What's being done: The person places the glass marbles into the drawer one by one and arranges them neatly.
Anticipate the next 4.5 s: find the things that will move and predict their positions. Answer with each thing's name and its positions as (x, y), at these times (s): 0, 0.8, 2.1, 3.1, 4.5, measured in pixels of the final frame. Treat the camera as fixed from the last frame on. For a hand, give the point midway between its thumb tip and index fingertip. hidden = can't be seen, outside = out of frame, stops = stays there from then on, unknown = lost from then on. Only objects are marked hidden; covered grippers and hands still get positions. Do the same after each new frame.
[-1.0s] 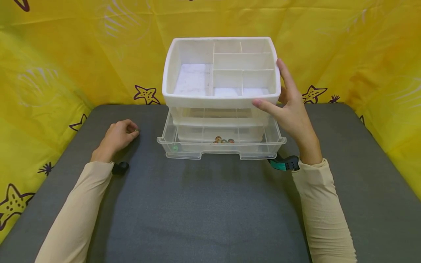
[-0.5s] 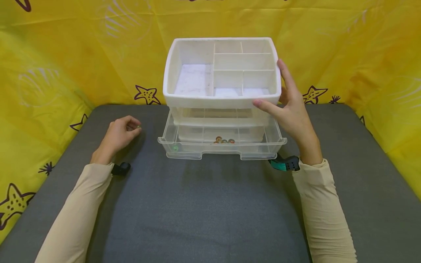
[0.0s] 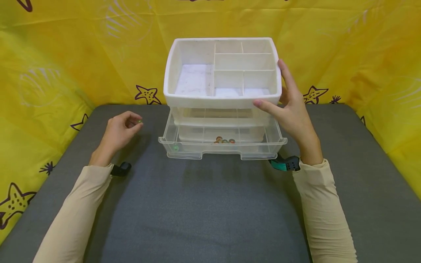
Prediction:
yellow glass marble: (140, 121) (143, 113) (162, 108) (191, 116) (213, 132)
left hand: (137, 122) (140, 113) (159, 109) (189, 118) (212, 134)

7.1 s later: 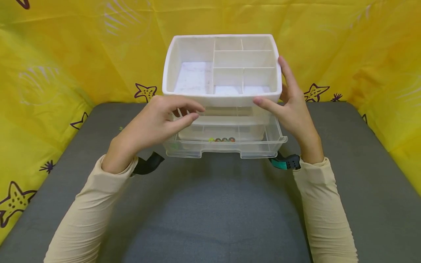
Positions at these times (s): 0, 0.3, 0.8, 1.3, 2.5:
left hand: (197, 115) (184, 108) (168, 108) (155, 113) (142, 123)

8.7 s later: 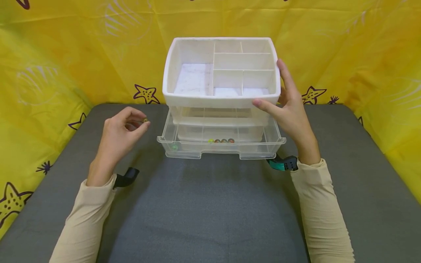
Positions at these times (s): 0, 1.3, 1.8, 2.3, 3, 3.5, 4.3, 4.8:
dark olive glass marble: (145, 120) (155, 113) (165, 113) (182, 119) (199, 127) (202, 132) (205, 138) hidden
left hand: (142, 121) (151, 114) (164, 115) (179, 121) (197, 129) (200, 133) (205, 137) (203, 129)

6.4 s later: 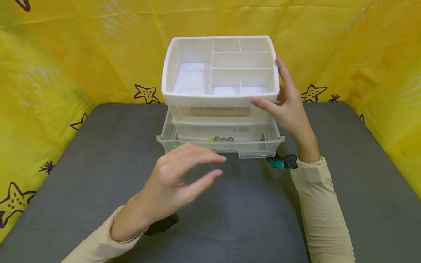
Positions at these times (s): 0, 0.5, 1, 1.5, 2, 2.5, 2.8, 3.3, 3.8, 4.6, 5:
clear plastic drawer: (220, 139) (220, 139) (220, 139) (220, 139) (220, 138) (219, 136) (219, 134) (219, 131) (220, 123) (219, 117) (218, 115)
left hand: (221, 168) (230, 178) (232, 178) (229, 166) (226, 156) (221, 152) (222, 150) (223, 143) (223, 135) (223, 122) (223, 119)

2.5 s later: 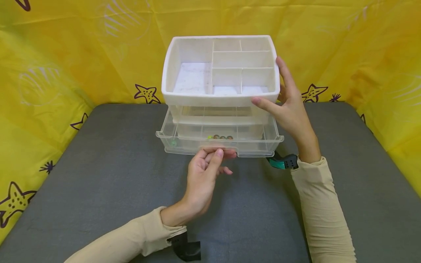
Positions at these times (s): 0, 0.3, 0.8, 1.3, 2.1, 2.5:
clear plastic drawer: (220, 136) (219, 134) (219, 131) (220, 123) (219, 117) (219, 114)
left hand: (222, 152) (222, 150) (223, 143) (223, 134) (224, 122) (224, 119)

